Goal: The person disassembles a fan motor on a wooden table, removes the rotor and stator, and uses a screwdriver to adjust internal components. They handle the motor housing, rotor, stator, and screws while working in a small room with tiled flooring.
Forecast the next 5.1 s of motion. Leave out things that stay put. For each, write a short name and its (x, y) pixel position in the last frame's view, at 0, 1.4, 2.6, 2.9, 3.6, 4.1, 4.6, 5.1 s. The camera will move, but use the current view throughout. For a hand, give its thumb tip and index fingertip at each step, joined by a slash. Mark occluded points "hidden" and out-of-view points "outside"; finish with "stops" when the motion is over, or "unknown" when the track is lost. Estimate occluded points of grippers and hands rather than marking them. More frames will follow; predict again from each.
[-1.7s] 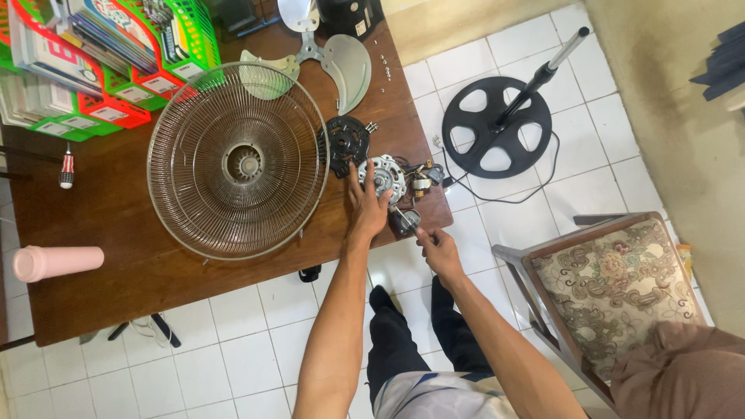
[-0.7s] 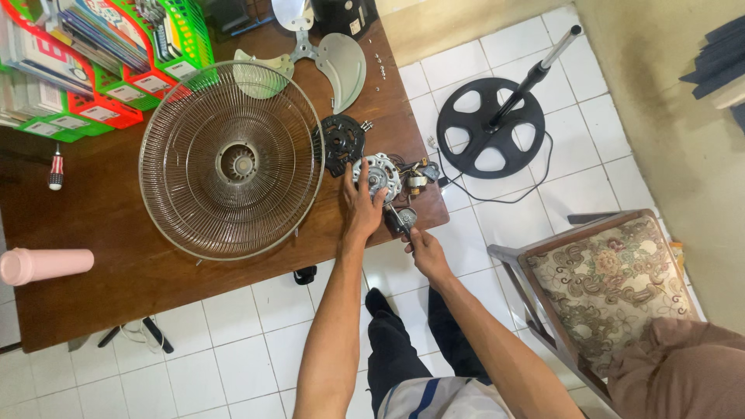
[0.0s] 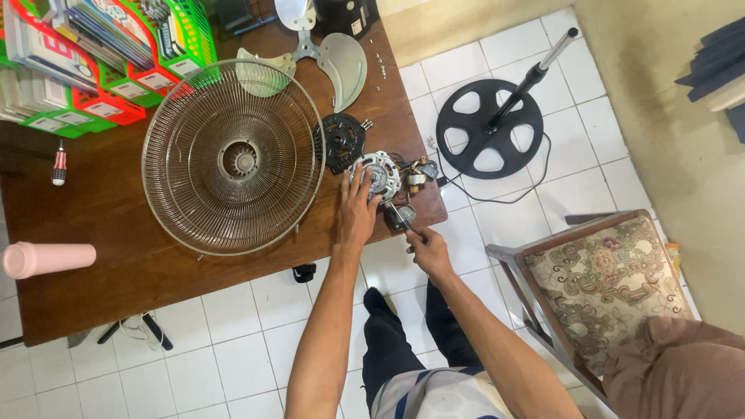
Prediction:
right hand: (408, 232)/(408, 234) (408, 231)/(417, 230) (407, 226)/(408, 238) (403, 230)/(411, 232) (404, 223)/(416, 227) (399, 224)/(410, 224) (412, 218)/(404, 233) (406, 223)/(415, 226)

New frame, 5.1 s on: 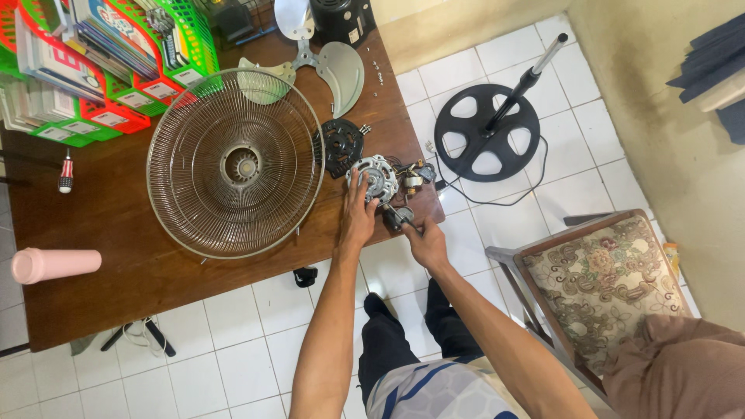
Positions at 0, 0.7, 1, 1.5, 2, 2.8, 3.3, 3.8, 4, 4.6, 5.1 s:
right hand: (405, 225)/(413, 228) (401, 230)/(414, 228) (407, 227)/(410, 239) (401, 228)/(410, 230) (411, 220)/(400, 237) (400, 223)/(408, 226) (407, 221)/(398, 235) (400, 229)/(409, 224) stops

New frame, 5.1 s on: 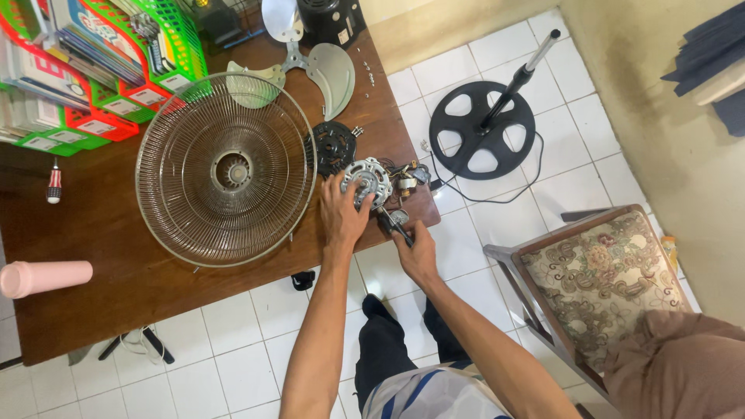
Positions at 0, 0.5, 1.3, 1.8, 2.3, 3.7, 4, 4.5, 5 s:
black-handled screwdriver: (398, 227) (398, 229) (401, 231) (419, 235) (417, 254) (341, 276) (333, 276) (320, 251) (320, 206)
left hand: (371, 197)/(358, 182) (379, 179)/(352, 161) (378, 183)/(353, 162) (368, 218)/(339, 190) (366, 273)/(358, 252) (336, 281)/(347, 267) (329, 277)/(341, 265) (317, 254)/(327, 247) (320, 208)/(327, 205)
right hand: (396, 233)/(405, 231) (398, 232)/(408, 233) (402, 228)/(407, 241) (420, 234)/(425, 239) (426, 257)/(420, 253) (346, 296)/(345, 276) (343, 294)/(339, 275) (376, 237)/(375, 223) (381, 146)/(382, 138)

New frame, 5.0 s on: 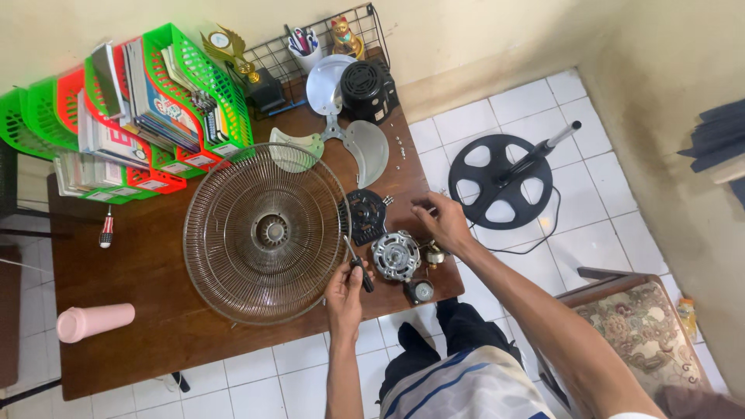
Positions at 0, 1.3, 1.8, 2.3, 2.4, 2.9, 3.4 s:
black-handled screwdriver: (359, 265) (352, 267) (335, 267) (321, 326) (323, 338) (312, 374) (318, 397)
small metal screw: hidden hidden (386, 204) (357, 303) (357, 317) (346, 363) (358, 368)
left hand: (359, 269)/(364, 263) (352, 270)/(356, 265) (331, 272)/(340, 262) (352, 319)/(351, 309) (353, 334)/(353, 323) (338, 370)/(344, 360) (349, 385)/(347, 372)
right hand: (416, 210)/(416, 201) (399, 180)/(399, 179) (396, 207)/(393, 203) (365, 306)/(358, 299) (364, 322)/(360, 312) (354, 370)/(345, 357) (375, 360)/(371, 355)

